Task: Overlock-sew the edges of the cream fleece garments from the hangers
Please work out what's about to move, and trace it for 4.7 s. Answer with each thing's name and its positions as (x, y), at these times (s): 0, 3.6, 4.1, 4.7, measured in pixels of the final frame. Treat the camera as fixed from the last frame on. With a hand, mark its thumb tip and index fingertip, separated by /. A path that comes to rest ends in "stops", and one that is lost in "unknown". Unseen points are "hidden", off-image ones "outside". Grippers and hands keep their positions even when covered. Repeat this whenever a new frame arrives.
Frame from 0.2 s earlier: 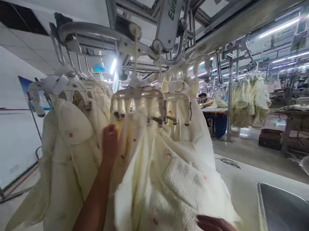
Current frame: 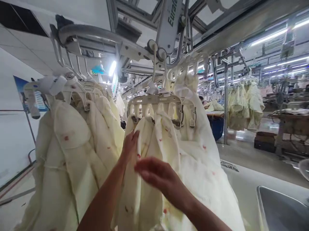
cream fleece garment: (142, 173) (92, 203) (184, 212) (203, 222)
right hand: (141, 172)/(138, 166) (142, 195)/(140, 201) outside outside

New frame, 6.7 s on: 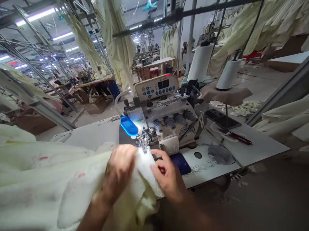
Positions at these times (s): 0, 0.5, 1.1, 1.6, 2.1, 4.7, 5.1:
cream fleece garment: (70, 189) (63, 203) (61, 212) (54, 217) (62, 209) hidden hidden
left hand: (137, 160)/(140, 157) (142, 196)/(152, 187) (154, 209)/(155, 204) (145, 185)/(145, 168) (140, 188)/(150, 171) unknown
right hand: (153, 168)/(151, 157) (152, 191)/(158, 201) (166, 207)/(174, 229) (166, 200)/(159, 205) (163, 186)/(157, 190) unknown

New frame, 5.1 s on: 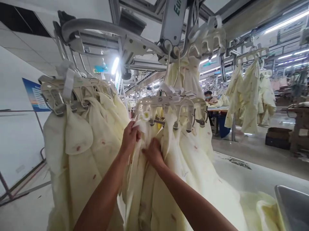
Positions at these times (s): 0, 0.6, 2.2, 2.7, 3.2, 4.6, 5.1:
cream fleece garment: (142, 173) (130, 170) hidden (83, 211) (179, 194) (215, 215) (227, 215)
left hand: (136, 124)/(136, 127) (108, 133)/(109, 133) unknown
right hand: (144, 144)/(147, 139) (148, 157)/(141, 159) unknown

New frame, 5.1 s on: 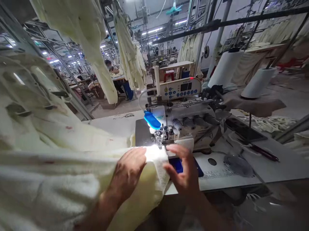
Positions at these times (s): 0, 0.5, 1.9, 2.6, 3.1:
cream fleece garment: (77, 186) (87, 180) (98, 177) (98, 180) (98, 178)
left hand: (143, 161)/(149, 155) (154, 149)/(150, 156) (162, 183)/(168, 179) (164, 204)/(171, 196) (155, 180)/(165, 168)
right hand: (163, 163)/(167, 150) (168, 161)/(165, 159) (164, 184)/(167, 191) (184, 199)/(178, 194) (180, 184)/(172, 181)

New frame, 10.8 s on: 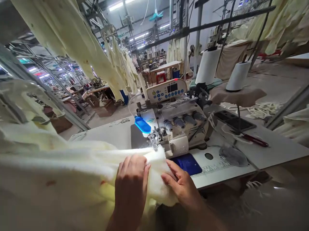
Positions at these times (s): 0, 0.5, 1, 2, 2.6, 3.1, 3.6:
cream fleece garment: (80, 186) (92, 176) (98, 177) (95, 188) (89, 186) (93, 180) (104, 172)
left hand: (146, 163)/(146, 167) (149, 148)/(145, 152) (149, 148)/(145, 152) (162, 197)/(167, 191) (172, 194)/(174, 190) (154, 178)/(161, 165) (145, 161)/(153, 148)
right hand: (162, 172)/(160, 171) (161, 160)/(164, 157) (162, 159)/(157, 149) (165, 198)/(175, 214) (178, 183)/(175, 187) (173, 174)/(168, 174) (164, 153)/(160, 154)

